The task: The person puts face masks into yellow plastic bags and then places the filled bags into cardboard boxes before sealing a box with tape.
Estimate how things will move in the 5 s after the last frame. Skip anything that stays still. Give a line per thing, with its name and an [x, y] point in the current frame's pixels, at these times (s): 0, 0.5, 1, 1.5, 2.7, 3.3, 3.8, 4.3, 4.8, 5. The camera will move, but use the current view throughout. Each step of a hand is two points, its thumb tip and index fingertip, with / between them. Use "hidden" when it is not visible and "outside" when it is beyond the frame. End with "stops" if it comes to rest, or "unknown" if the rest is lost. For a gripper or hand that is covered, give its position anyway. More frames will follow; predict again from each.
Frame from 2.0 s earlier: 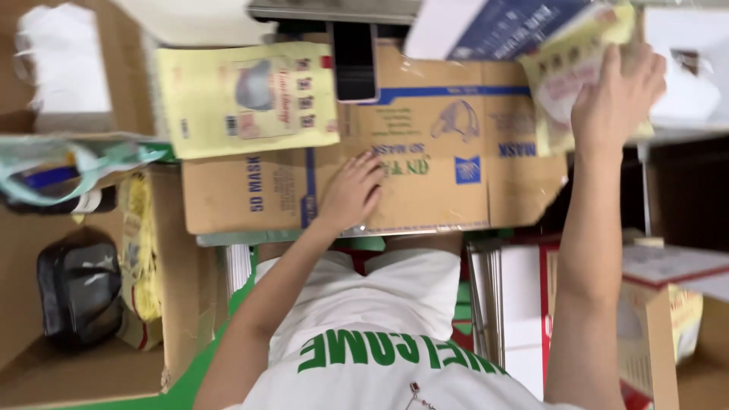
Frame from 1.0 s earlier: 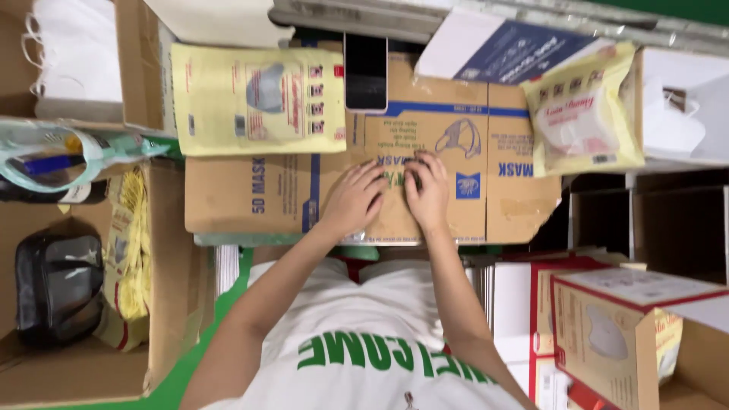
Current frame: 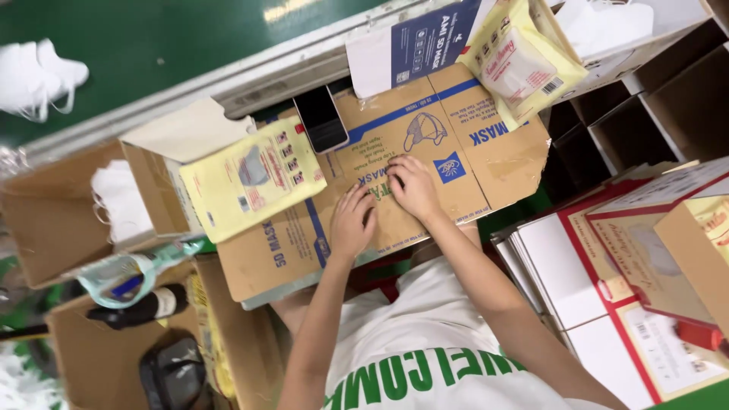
stack of white face masks: [40, 77] [40, 77] [40, 77] hidden hidden hidden hidden [397, 131] [393, 158] [393, 141]
right hand: [391, 177]/[391, 173] [389, 181]/[388, 176] [393, 183]/[391, 179] [392, 186]/[390, 182] [394, 188]/[392, 185] [403, 189]/[401, 185] [398, 187]/[397, 177] [431, 154]/[443, 127] [406, 186]/[433, 131] [399, 175]/[406, 142]

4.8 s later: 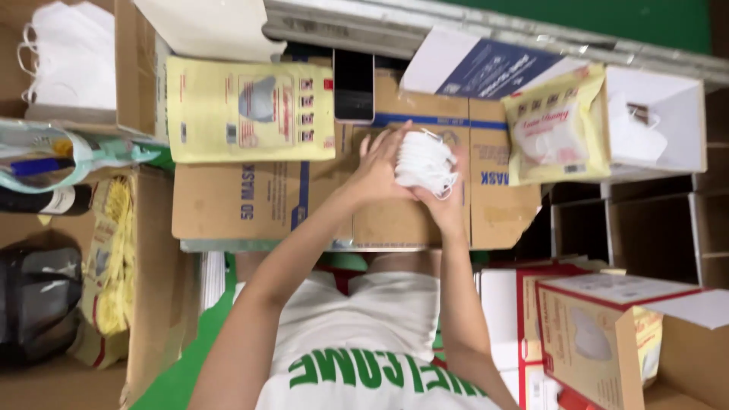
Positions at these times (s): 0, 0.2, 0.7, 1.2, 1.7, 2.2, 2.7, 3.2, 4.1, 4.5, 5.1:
stack of white face masks: [425, 162] [422, 143] [428, 149] [450, 161] [441, 156] [404, 146] [409, 145] [401, 136] [372, 131] [393, 137] [399, 165]
yellow plastic mask bag: [264, 110] [264, 110] [264, 110] [256, 135] [359, 150] [383, 149] stops
single white face mask: hidden hidden hidden hidden hidden hidden hidden hidden [577, 132] [584, 118] [605, 79]
left hand: [418, 189]/[405, 120] [405, 172]/[400, 122] [365, 147]/[358, 138] [317, 122]/[313, 132] [398, 162]/[397, 155] [390, 147]/[407, 138] [394, 156]/[403, 151] [386, 150]/[394, 138] [362, 149]/[369, 141] [367, 170]/[366, 132] unknown
right hand: [414, 192]/[460, 152] [408, 178]/[427, 149] [429, 166]/[439, 152] [454, 162]/[462, 151] [440, 160]/[459, 148] [475, 148]/[474, 146] [526, 111]/[522, 133] [451, 161]/[487, 126] [571, 142]/[585, 118] [502, 176]/[540, 126] [422, 183]/[430, 158]

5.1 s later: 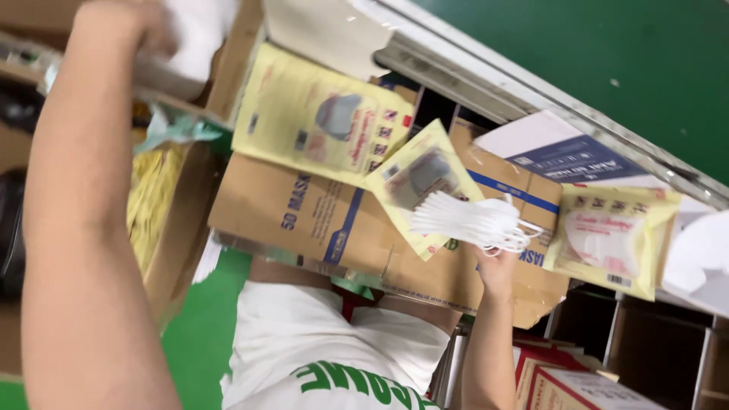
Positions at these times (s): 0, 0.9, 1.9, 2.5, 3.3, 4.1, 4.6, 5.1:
stack of white face masks: [473, 221] [442, 245] [490, 234] [484, 232] [542, 268] [509, 241] [534, 266] [430, 228]
yellow plastic mask bag: [424, 186] [424, 186] [424, 186] [483, 177] [461, 191] [479, 184] [519, 242] [455, 224]
right hand: [472, 239]/[488, 220] [468, 244]/[465, 226] [506, 238]/[499, 225] [469, 248]/[515, 224] [537, 283]/[556, 281] [515, 259]/[530, 251] [527, 264]/[557, 259] [485, 255]/[491, 240]

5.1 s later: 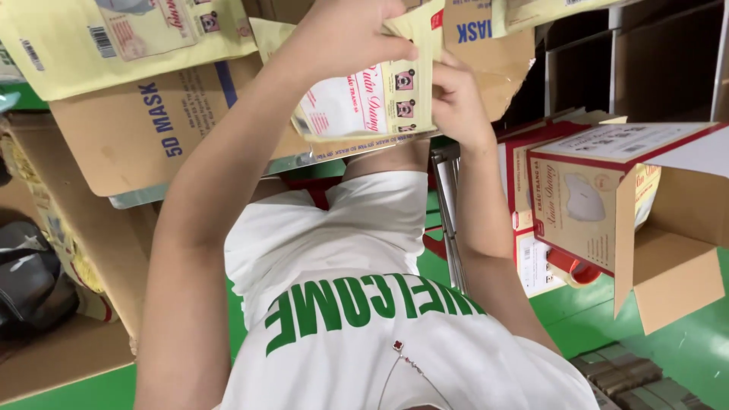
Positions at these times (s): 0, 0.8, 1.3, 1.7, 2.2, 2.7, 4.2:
yellow plastic mask bag: [355, 85] [350, 82] outside outside stops
stack of white face masks: hidden hidden hidden hidden [393, 40] [381, 48] [367, 85]
yellow plastic mask bag: [142, 32] [142, 32] [142, 32] [142, 32] [142, 32] [142, 32] [260, 19]
left hand: [407, 53]/[394, 29] [384, 43]/[385, 24] unknown
right hand: [420, 92]/[417, 70] [418, 74]/[417, 65] [528, 7]/outside [427, 48]/outside [404, 85]/[417, 40] [374, 94]/[400, 45] [370, 88]/[377, 69]

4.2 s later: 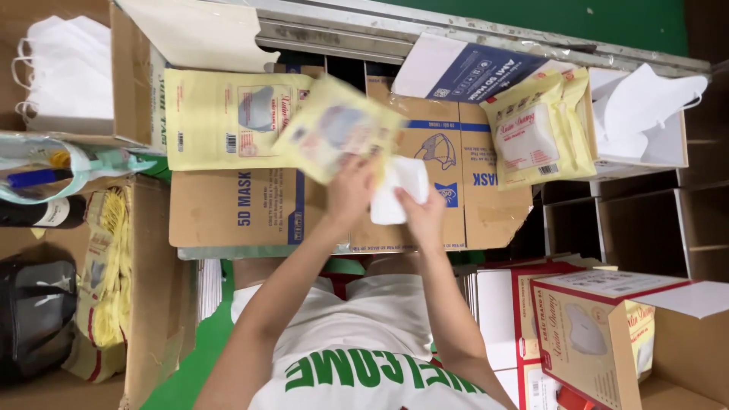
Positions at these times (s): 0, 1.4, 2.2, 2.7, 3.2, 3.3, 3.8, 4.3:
stack of white face masks: [401, 189] [340, 248] [363, 235] [435, 175] hidden hidden hidden hidden
yellow plastic mask bag: [339, 131] [350, 231] [366, 226] [434, 155] [512, 148] [530, 147] [513, 136] [513, 136]
left hand: [369, 175]/[372, 159] [398, 215]/[383, 210] [396, 206]/[391, 195] [387, 155]/[383, 144] [400, 202]/[403, 176] [399, 202]/[402, 176] [394, 207]/[396, 186] [390, 210]/[393, 189]
right hand: [403, 191]/[410, 179] [395, 237]/[388, 221] [407, 221]/[408, 219] [470, 188]/[507, 154] unknown

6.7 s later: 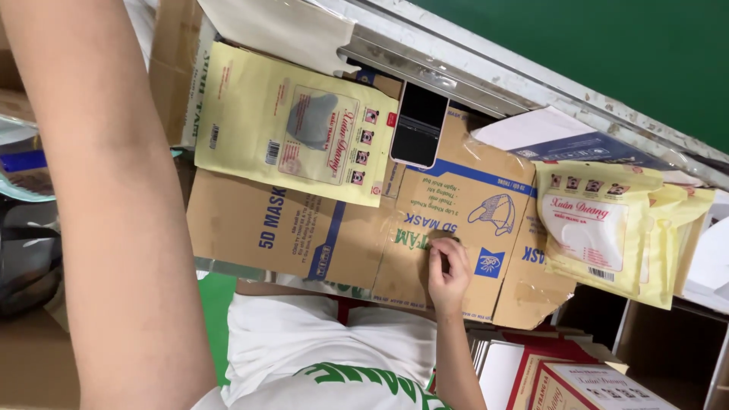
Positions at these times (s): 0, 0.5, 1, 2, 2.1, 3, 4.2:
stack of white face masks: hidden hidden [456, 206] [467, 196] [466, 200] [460, 211] [456, 226]
yellow plastic mask bag: [313, 128] [313, 128] [313, 128] [313, 128] [313, 128] [348, 115] [424, 169]
right hand: [435, 249]/[436, 245] [442, 237]/[467, 225] [439, 244]/[491, 207] [468, 217]/[476, 203] [470, 223]/[486, 211] [467, 234]/[476, 219] [460, 240]/[485, 229]

